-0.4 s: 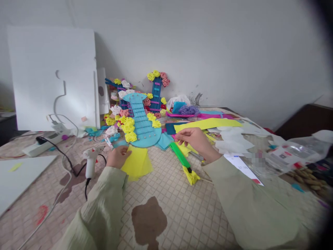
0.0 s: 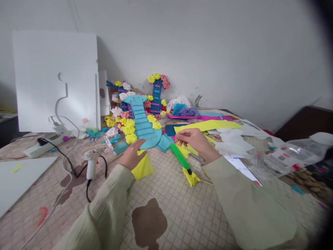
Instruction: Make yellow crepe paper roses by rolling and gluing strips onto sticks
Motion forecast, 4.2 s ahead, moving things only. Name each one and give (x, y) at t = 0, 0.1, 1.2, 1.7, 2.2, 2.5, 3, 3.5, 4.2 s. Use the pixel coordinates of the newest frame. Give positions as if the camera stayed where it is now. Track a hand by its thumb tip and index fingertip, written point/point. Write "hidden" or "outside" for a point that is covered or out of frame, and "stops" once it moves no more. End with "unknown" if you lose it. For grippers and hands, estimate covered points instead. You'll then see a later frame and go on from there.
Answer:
stack of yellow crepe paper squares: (143, 166) (145, 165) (135, 165) stops
left hand: (145, 150)/(145, 142) (148, 147)/(150, 145) (136, 137)/(136, 136) (139, 159)/(138, 149) (132, 158)/(132, 157) (134, 157)/(132, 152) (124, 161)/(120, 156) (145, 165)/(143, 163) (187, 153)/(185, 155)
right hand: (175, 136)/(175, 139) (176, 135)/(176, 138) (132, 143)/(136, 148) (140, 139)/(141, 143) (175, 120)/(176, 121) (188, 125)/(188, 127) (187, 133)/(188, 136) (188, 137)/(189, 136) (193, 139)/(190, 140)

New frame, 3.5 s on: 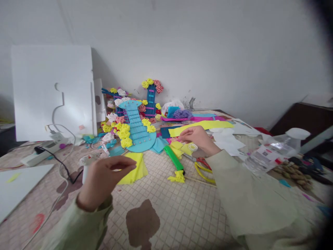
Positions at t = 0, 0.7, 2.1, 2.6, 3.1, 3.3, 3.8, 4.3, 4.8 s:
yellow crepe paper rose: (177, 178) (177, 178) (186, 191) (172, 173) (171, 160) (169, 161) (163, 165) (164, 175) (164, 175)
left hand: (135, 166)/(133, 165) (176, 153)/(175, 155) (187, 199)/(186, 184) (166, 171)/(168, 166) (169, 162)/(167, 162) (166, 163)/(165, 163) (161, 165)/(161, 167) (159, 164)/(162, 162) (174, 172)/(176, 173)
right hand: (178, 139)/(180, 137) (181, 140)/(179, 141) (191, 154)/(189, 159) unknown

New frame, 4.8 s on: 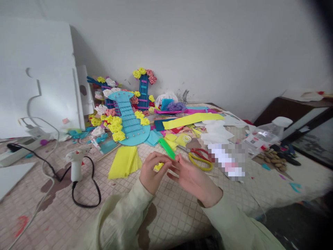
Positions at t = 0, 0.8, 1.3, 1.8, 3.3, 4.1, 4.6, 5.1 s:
yellow crepe paper rose: (159, 167) (159, 167) (159, 167) (161, 172) (155, 161) (157, 158) stops
left hand: (170, 163)/(172, 163) (158, 165)/(162, 167) unknown
right hand: (180, 154)/(178, 161) (180, 161)/(167, 168) (167, 164)/(164, 162) (157, 171)/(159, 168) (159, 160)/(157, 158) (161, 158)/(159, 159) (161, 158)/(159, 154) (161, 158)/(160, 156)

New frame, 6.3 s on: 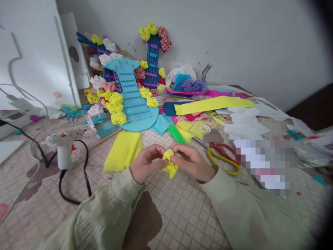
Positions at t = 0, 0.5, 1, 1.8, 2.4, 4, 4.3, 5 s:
yellow crepe paper rose: (170, 163) (168, 168) (165, 165) (167, 164) (166, 158) (164, 154) (166, 156) (167, 157)
left hand: (171, 162)/(166, 157) (174, 166)/(167, 167) (170, 161)/(166, 163) (169, 159)/(166, 162) (168, 156)/(166, 155) (165, 154)/(160, 153) (166, 155)/(162, 153) (168, 157)/(163, 154)

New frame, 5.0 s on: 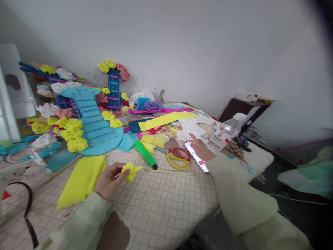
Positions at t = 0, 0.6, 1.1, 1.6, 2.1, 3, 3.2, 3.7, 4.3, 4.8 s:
yellow crepe paper rose: (131, 171) (128, 168) (122, 164) (120, 167) (119, 167) (121, 169) (121, 169) (124, 167) stops
thin wooden stick: (174, 172) (174, 172) (146, 161) (116, 159) (115, 164) (115, 163) (116, 164) (120, 161) (119, 164) (119, 164)
left hand: (130, 170)/(127, 169) (128, 167)/(123, 167) (121, 163)/(118, 165) (121, 164)/(119, 164) (123, 165)/(120, 163) (120, 163)/(119, 163) (121, 164)/(120, 163) (123, 166)/(123, 161) (124, 166)/(119, 159) (123, 164)/(119, 159)
right hand: (192, 144)/(188, 135) (157, 155)/(154, 154) (150, 161)/(148, 164) (124, 159)/(119, 159) (126, 162)/(125, 162) (129, 162)/(120, 163) (126, 164)/(122, 159) (127, 160)/(124, 157) stops

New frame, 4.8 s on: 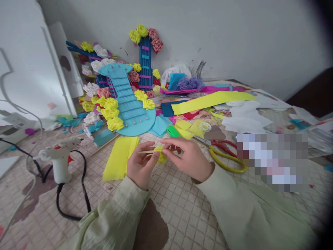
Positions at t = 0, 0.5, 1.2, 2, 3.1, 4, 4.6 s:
thin wooden stick: (155, 151) (156, 151) (155, 150) (130, 145) (134, 159) stops
white hot glue gun: (59, 156) (59, 156) (59, 156) (59, 156) hidden (144, 207) (145, 205)
left hand: (160, 152)/(154, 144) (158, 152)/(152, 142) (159, 152)/(149, 138) (134, 164)/(128, 149) unknown
right hand: (166, 150)/(160, 143) (166, 150)/(161, 144) (165, 153)/(164, 154) (166, 149)/(164, 153) (164, 152)/(163, 154) (162, 154)/(160, 155) (162, 154)/(160, 157)

